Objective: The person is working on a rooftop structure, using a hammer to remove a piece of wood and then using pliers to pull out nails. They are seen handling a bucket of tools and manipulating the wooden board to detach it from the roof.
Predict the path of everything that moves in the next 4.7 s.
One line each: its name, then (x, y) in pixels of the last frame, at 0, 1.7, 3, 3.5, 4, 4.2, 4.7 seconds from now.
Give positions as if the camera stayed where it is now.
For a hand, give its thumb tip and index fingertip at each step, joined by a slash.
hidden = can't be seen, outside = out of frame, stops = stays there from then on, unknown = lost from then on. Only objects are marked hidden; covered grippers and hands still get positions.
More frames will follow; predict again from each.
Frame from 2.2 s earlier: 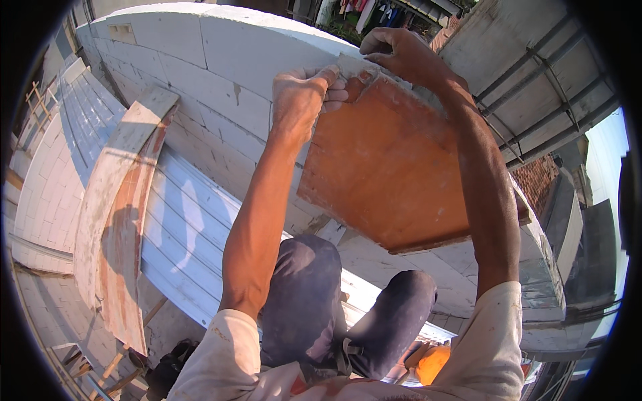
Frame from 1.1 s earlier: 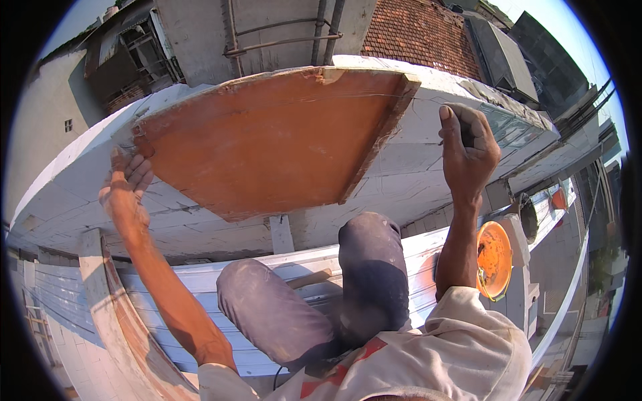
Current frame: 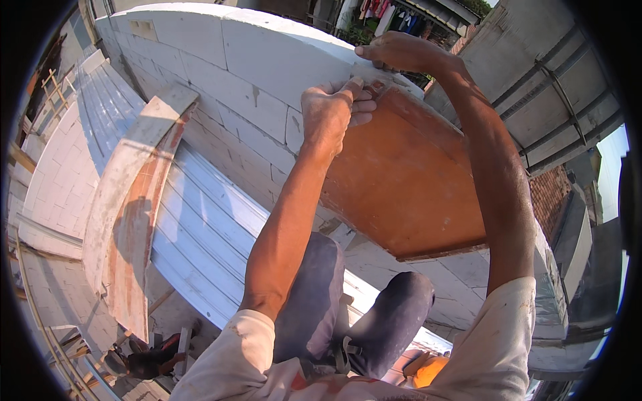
left hand: (357, 80)/(359, 88) (368, 74)/(370, 78) (369, 72)/(371, 79) (368, 71)/(368, 81) (370, 71)/(368, 78) (357, 74)/(354, 74) (360, 74)/(353, 75)
right hand: (354, 51)/(382, 66) (350, 66)/(367, 70) (348, 61)/(362, 69) (347, 62)/(364, 65) (357, 62)/(362, 65) (362, 61)/(361, 60) (371, 56)/(370, 50)

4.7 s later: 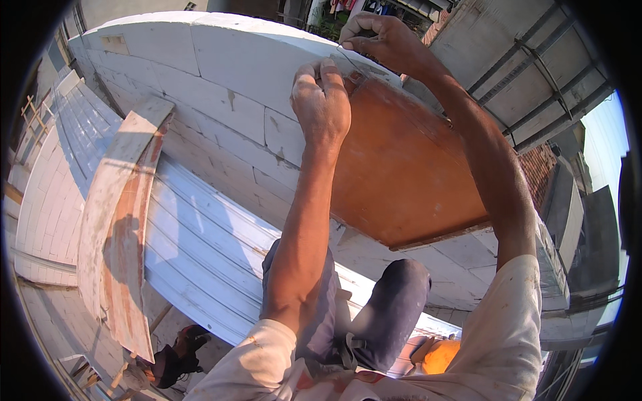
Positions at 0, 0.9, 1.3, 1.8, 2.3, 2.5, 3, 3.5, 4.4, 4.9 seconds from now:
thin tie wire: (351, 65) (378, 132) (390, 142) (392, 162) (378, 158) (378, 143) (380, 143) (387, 155) (397, 162) (395, 166)
left hand: (336, 67)/(328, 68) (348, 76)/(355, 67) (349, 76)/(349, 71) (345, 90)/(348, 80) (340, 98)/(343, 90) (338, 90)/(337, 84) (348, 89)/(346, 85) (355, 91)/(353, 86) (363, 101)/(360, 95) (363, 109)/(363, 102)
right hand: (345, 47)/(344, 42) (390, 74)/(387, 63) (390, 71)/(389, 62) (388, 77)/(391, 66) (380, 71)/(378, 54) (378, 71)/(369, 46) (393, 78)/(374, 52) (383, 93)/(379, 57) (409, 78)/(402, 56) (404, 79)/(398, 51)

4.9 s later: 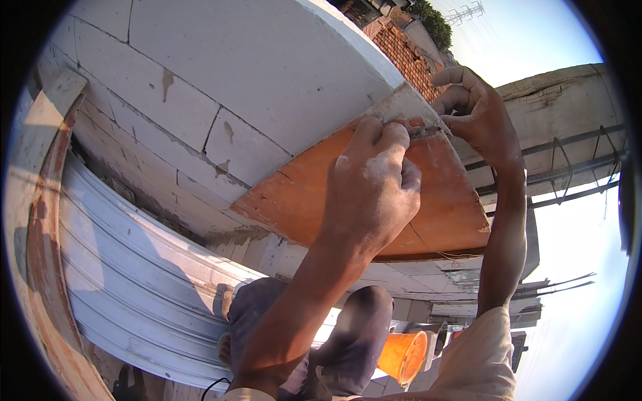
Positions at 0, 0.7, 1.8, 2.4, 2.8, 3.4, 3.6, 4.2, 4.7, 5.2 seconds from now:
thin tie wire: (415, 233) (418, 231) (417, 250) (457, 246) (448, 226) (446, 233) (446, 233) (444, 224) (450, 215) (449, 215)
left hand: (395, 158)/(401, 151) (386, 145)/(391, 136) (353, 154)/(345, 139) (343, 140)/(334, 121) (347, 137)/(339, 130) (360, 139)/(349, 126) (363, 142)/(354, 124) (373, 145)/(357, 127) (375, 148)/(360, 130) (378, 147)/(356, 122)
right hand: (434, 120)/(434, 83) (455, 138)/(451, 110) (449, 270)/(463, 270) (494, 258)/(503, 253) (479, 246)/(482, 241) (490, 257)/(482, 235) (495, 248)/(482, 234) (492, 241)/(473, 239) (472, 261)/(472, 242) (462, 261)/(473, 247)

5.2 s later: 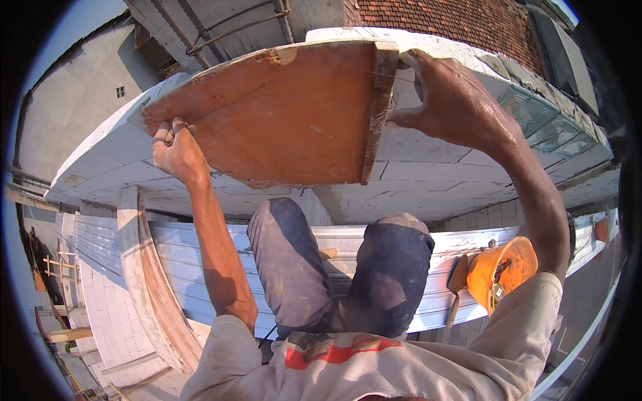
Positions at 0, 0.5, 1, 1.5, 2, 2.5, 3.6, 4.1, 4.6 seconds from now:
thin tie wire: (296, 76) (304, 74) (302, 74) (305, 72) (397, 67) (403, 71) (406, 84) (411, 72) (414, 66)
left hand: (179, 120)/(169, 120) (180, 118)/(171, 119) (179, 119)/(170, 120) (178, 117)/(170, 120) (385, 79)/(402, 51) (383, 74)/(403, 56) (389, 75)/(400, 67) (384, 73)/(399, 67) (385, 74)/(413, 48)
right hand: (399, 103)/(412, 71) (414, 77)/(419, 68) (397, 79)/(408, 78) (400, 73)/(400, 63) (402, 74)/(396, 62) (408, 78)/(404, 70) (415, 96)/(422, 96) (420, 78)/(423, 82) (418, 73)/(422, 76)

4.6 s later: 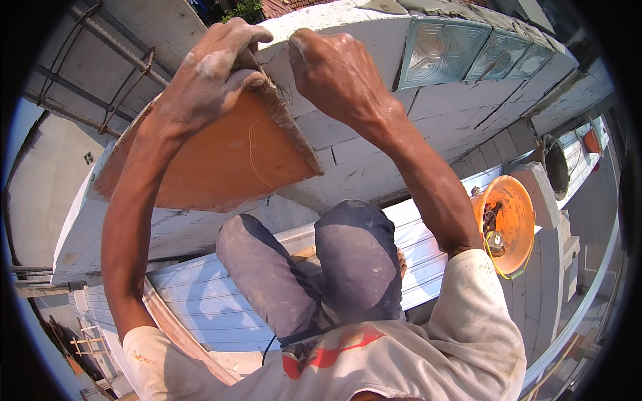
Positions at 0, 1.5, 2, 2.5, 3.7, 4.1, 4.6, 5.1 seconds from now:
black pincer pliers with yellow bands: hidden (487, 215) (493, 215) (514, 211) (528, 200) (534, 194) (517, 203) (518, 203)
thin tie wire: (277, 54) (265, 98) stops
left hand: (257, 75)/(268, 37) (194, 51)/(197, 20) (158, 62)/(156, 52) (289, 106)/(267, 54) (505, 190)/(487, 197) (504, 176)/(489, 185) (492, 179)/(475, 185) (489, 172)/(471, 181)
right hand: (289, 58)/(300, 57) (497, 215)/(497, 219) (497, 204)/(498, 203) (528, 200)/(527, 200) (526, 214)/(522, 204) (534, 213)/(544, 200) (520, 219)/(519, 215) (530, 227)/(537, 223)

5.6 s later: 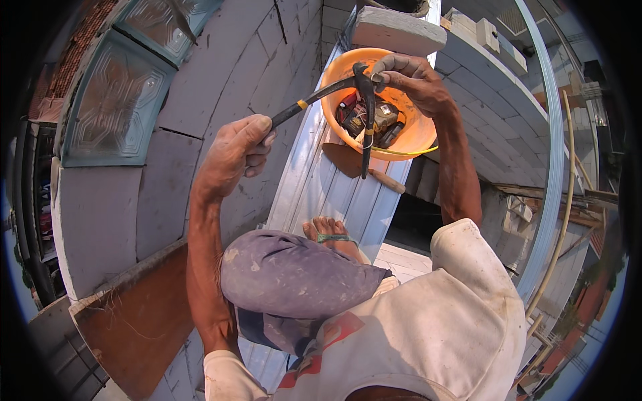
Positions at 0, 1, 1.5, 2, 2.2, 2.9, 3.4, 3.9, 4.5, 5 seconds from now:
black pincer pliers with yellow bands: (349, 90) (351, 38) (238, 152) (186, 195) (210, 191) (180, 135) (244, 163) (266, 169) (267, 181) (268, 186)
thin tie wire: (110, 299) (110, 299) (110, 299) (100, 256) (101, 255) (96, 262) (94, 268) (90, 279) (97, 286) (98, 280)
left hand: (266, 115)/(266, 143) (246, 105)/(277, 127) (75, 321)/(55, 314) (55, 287)/(48, 276) (59, 278)/(55, 267) (57, 294)/(60, 278) (60, 294)/(62, 288) stops
right hand: (381, 80)/(375, 77) (327, 69)/(270, 44) (258, 183)/(255, 166) (214, 218)/(220, 202) (235, 212)/(242, 197) (196, 179)/(211, 166) (255, 187)/(262, 183) (273, 189)/(282, 184) (275, 200)/(285, 195) (276, 206)/(285, 199)

